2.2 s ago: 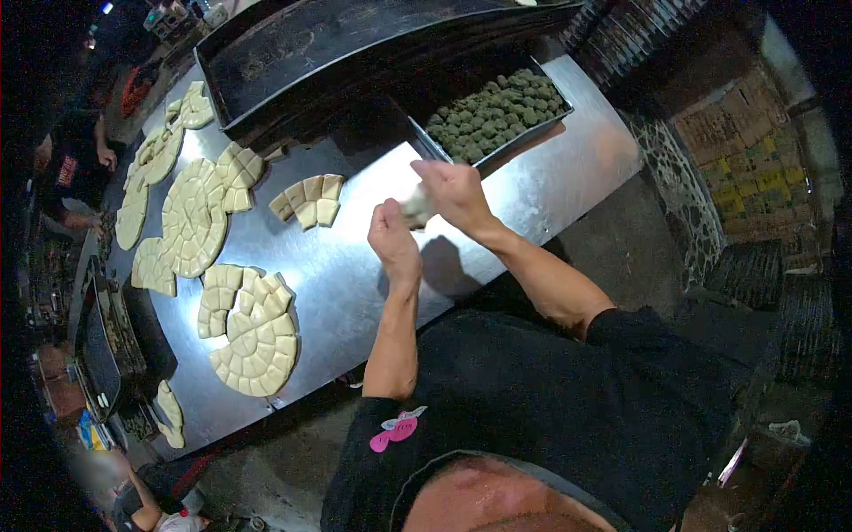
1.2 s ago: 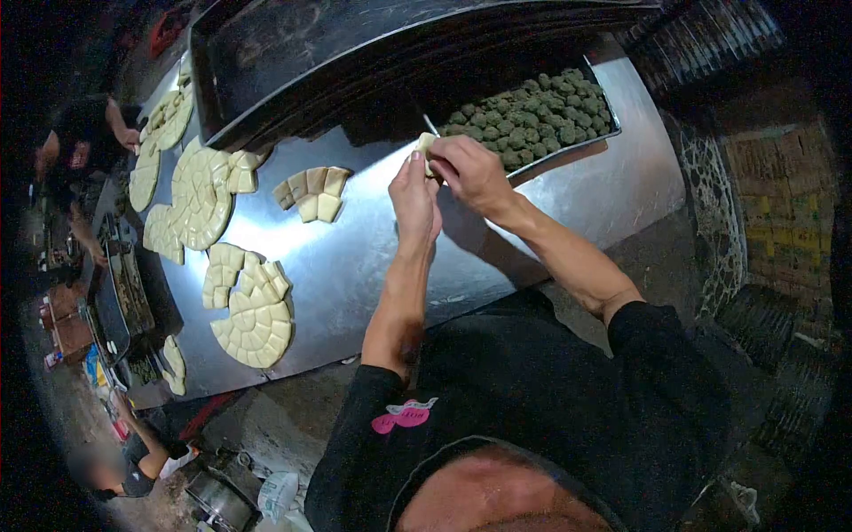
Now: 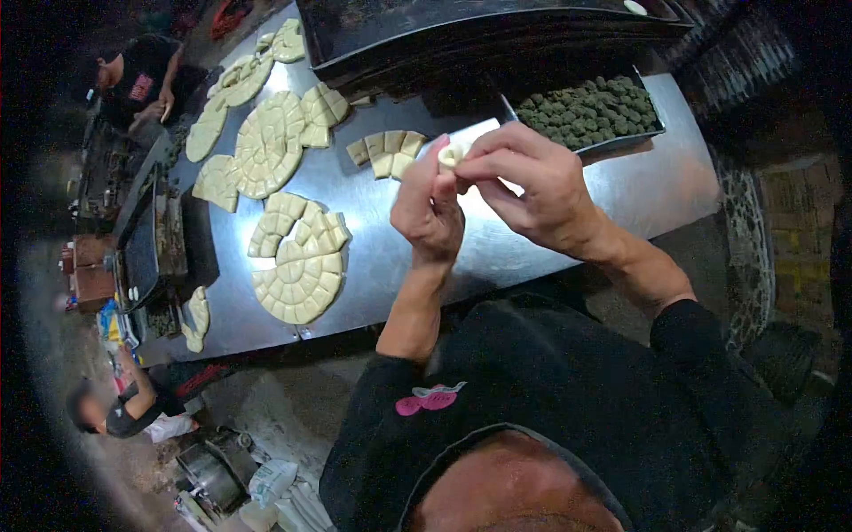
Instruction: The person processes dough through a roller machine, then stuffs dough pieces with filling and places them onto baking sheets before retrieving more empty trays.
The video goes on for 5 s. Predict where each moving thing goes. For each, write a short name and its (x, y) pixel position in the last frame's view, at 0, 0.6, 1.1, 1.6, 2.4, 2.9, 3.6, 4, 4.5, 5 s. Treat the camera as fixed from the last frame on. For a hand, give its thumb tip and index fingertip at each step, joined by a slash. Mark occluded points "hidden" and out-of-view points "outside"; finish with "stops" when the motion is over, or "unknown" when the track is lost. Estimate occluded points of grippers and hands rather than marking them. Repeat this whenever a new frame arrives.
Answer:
small dough piece: (451, 157) (408, 176) hidden hidden (487, 261) outside hidden hidden hidden hidden
left hand: (440, 177)/(443, 145) (363, 162)/(414, 157) (429, 226)/(454, 232) (340, 317)/(345, 309) (383, 254)/(389, 248) (456, 201)/(458, 197) (571, 247)/(568, 248) (568, 426)/(566, 425) outside outside
right hand: (477, 187)/(473, 167) (430, 185)/(428, 172) (447, 259)/(433, 247) (420, 240)/(415, 221) (499, 266)/(495, 250) outside (579, 370)/(579, 371) (481, 458)/(479, 460) outside outside

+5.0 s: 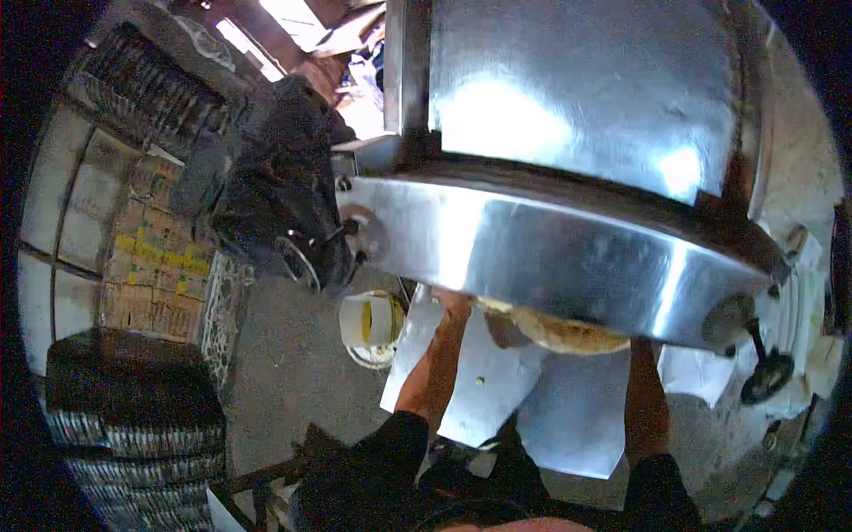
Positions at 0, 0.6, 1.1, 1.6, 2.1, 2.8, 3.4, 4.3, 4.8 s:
large dough mass: (559, 330) (531, 326) (526, 373) (527, 379) (610, 306) (530, 285) stops
left hand: (456, 268)/(455, 267) (502, 415)/(482, 389) (436, 430)/(438, 433) (474, 352)/(496, 352) (421, 440)/(444, 362) (380, 429)/(379, 421) outside (362, 464)/(368, 462) (369, 470)/(377, 467)
right hand: (624, 304)/(633, 298) (619, 315)/(635, 301) (488, 465)/(495, 449) (588, 366)/(587, 350) (734, 433)/(738, 388) (400, 354)/(401, 357) (372, 330)/(376, 325) (500, 306)/(512, 287) (589, 327)/(610, 316)

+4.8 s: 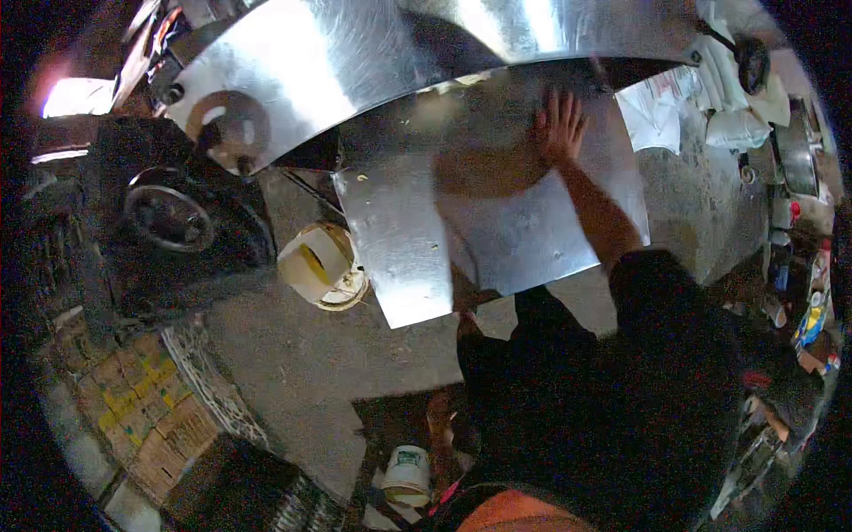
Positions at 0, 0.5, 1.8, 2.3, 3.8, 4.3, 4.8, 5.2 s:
large dough mass: (459, 82) (459, 82) outside outside outside outside (483, 231) hidden
left hand: (432, 401)/(435, 392) (397, 401)/(399, 392) (438, 384)/(443, 378) (383, 339)/(365, 324) (422, 388)/(429, 384) (516, 422)/(519, 418) (509, 487)/(511, 481) outside
right hand: (536, 111)/(550, 90) (520, 186)/(526, 159) unknown

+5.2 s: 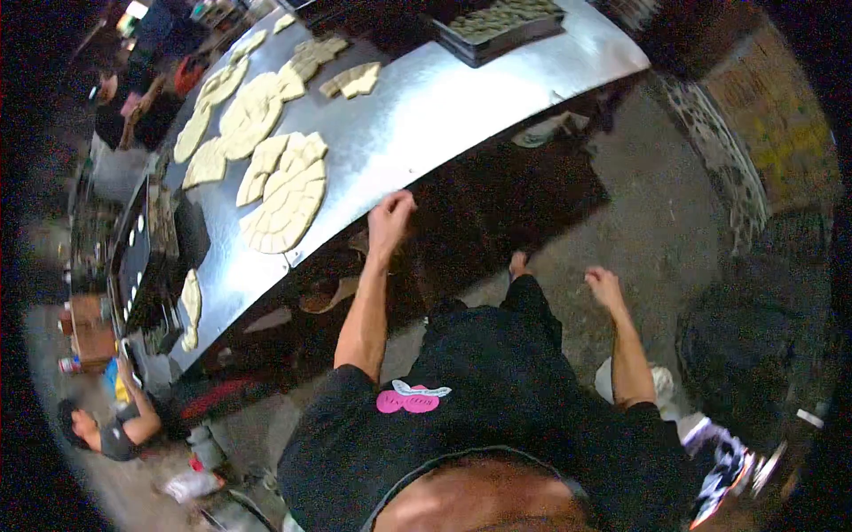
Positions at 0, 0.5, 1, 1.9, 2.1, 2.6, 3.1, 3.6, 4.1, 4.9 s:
small dough piece: (350, 90) (350, 90) (391, 81) (436, 34) (436, 61) (430, 36) (465, 7) outside outside (365, 69)
green filling ball: hidden hidden hidden hidden hidden (447, 9) (468, 5) hidden hidden hidden
left hand: (408, 198)/(408, 197) (340, 89)/(338, 95) (392, 77)/(370, 79) (417, 43)/(431, 47) (434, 59)/(438, 64) (425, 32)/(426, 38) (459, 2)/(462, 4) outside outside (336, 60)/(366, 57)
right hand: (585, 277)/(587, 270) (503, 91)/(507, 87) (419, 89)/(413, 91) (436, 26)/(450, 30) (454, 48)/(453, 48) (449, 8)/(447, 8) outside outside outside (371, 59)/(363, 53)

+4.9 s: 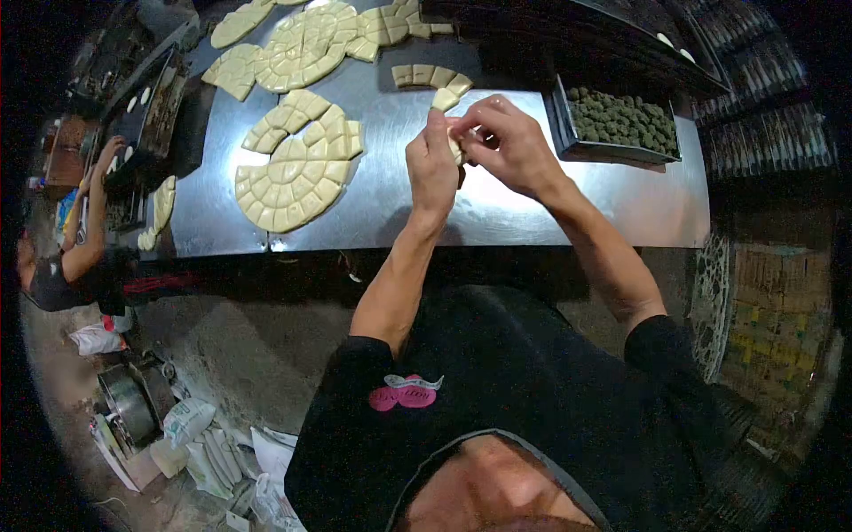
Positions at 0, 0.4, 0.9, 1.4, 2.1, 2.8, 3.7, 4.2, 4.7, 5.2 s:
small dough piece: (454, 148) (508, 209) (500, 196) (492, 185) (653, 11) hidden (633, 23) stops
small dough piece: (445, 100) (445, 100) (445, 100) (445, 100) (452, 137) hidden (488, 123) (603, 104) (616, 98) (512, 93)
left hand: (427, 111)/(464, 123) (488, 190)/(488, 193) (338, 245)/(343, 241) (413, 123)/(404, 117) (460, 134)/(449, 127) (536, 90)/(532, 102) (492, 111)/(492, 114) (605, 93)/(607, 96) (619, 109)/(609, 91) (504, 62)/(521, 73)
right hand: (469, 143)/(464, 128) (519, 216)/(513, 207) (477, 187)/(475, 160) (488, 200)/(491, 176) (657, 16)/(657, 12) (556, 88)/(548, 111) (583, 84)/(582, 75) (624, 99)/(622, 90) (628, 115)/(634, 99) (544, 95)/(558, 84)

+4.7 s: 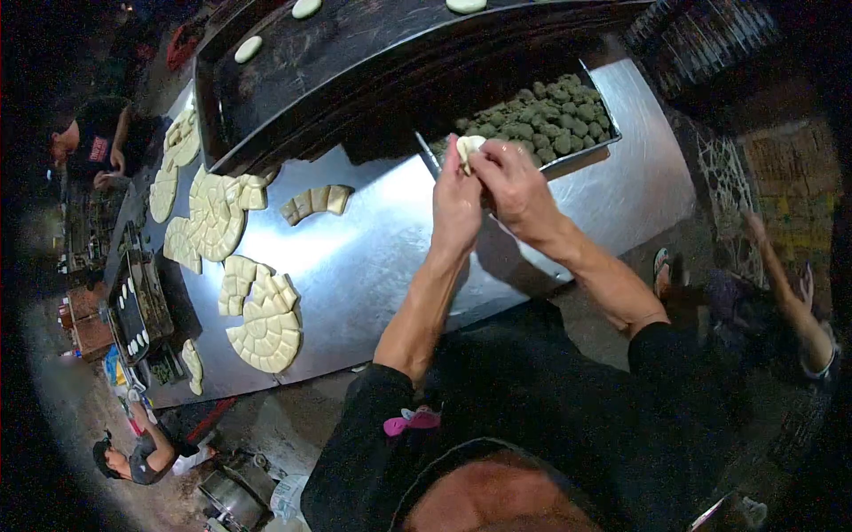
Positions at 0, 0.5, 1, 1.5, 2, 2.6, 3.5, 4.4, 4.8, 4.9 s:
small dough piece: (470, 150) (308, 332) (297, 339) (392, 318) (392, 320) (393, 321) outside (451, 6) stops
small dough piece: (290, 211) (290, 211) (290, 211) (290, 211) (290, 211) (295, 207) (317, 265) (344, 285) stops
left hand: (475, 170)/(461, 142) (281, 290)/(311, 266) (278, 307)/(312, 298) (343, 325)/(357, 315) (291, 381)/(298, 372) (285, 214)/(280, 194) (306, 259)/(300, 257) (302, 285)/(325, 284) (330, 285)/(341, 282) (327, 290)/(333, 284)
right hand: (482, 180)/(478, 157) (311, 329)/(311, 317) (304, 326)/(290, 317) (404, 322)/(400, 317) (355, 297)/(342, 274) (397, 317)/(398, 306) (454, 9)/outside (323, 255)/(339, 282) (392, 230)/(392, 224) (436, 157)/(439, 150)

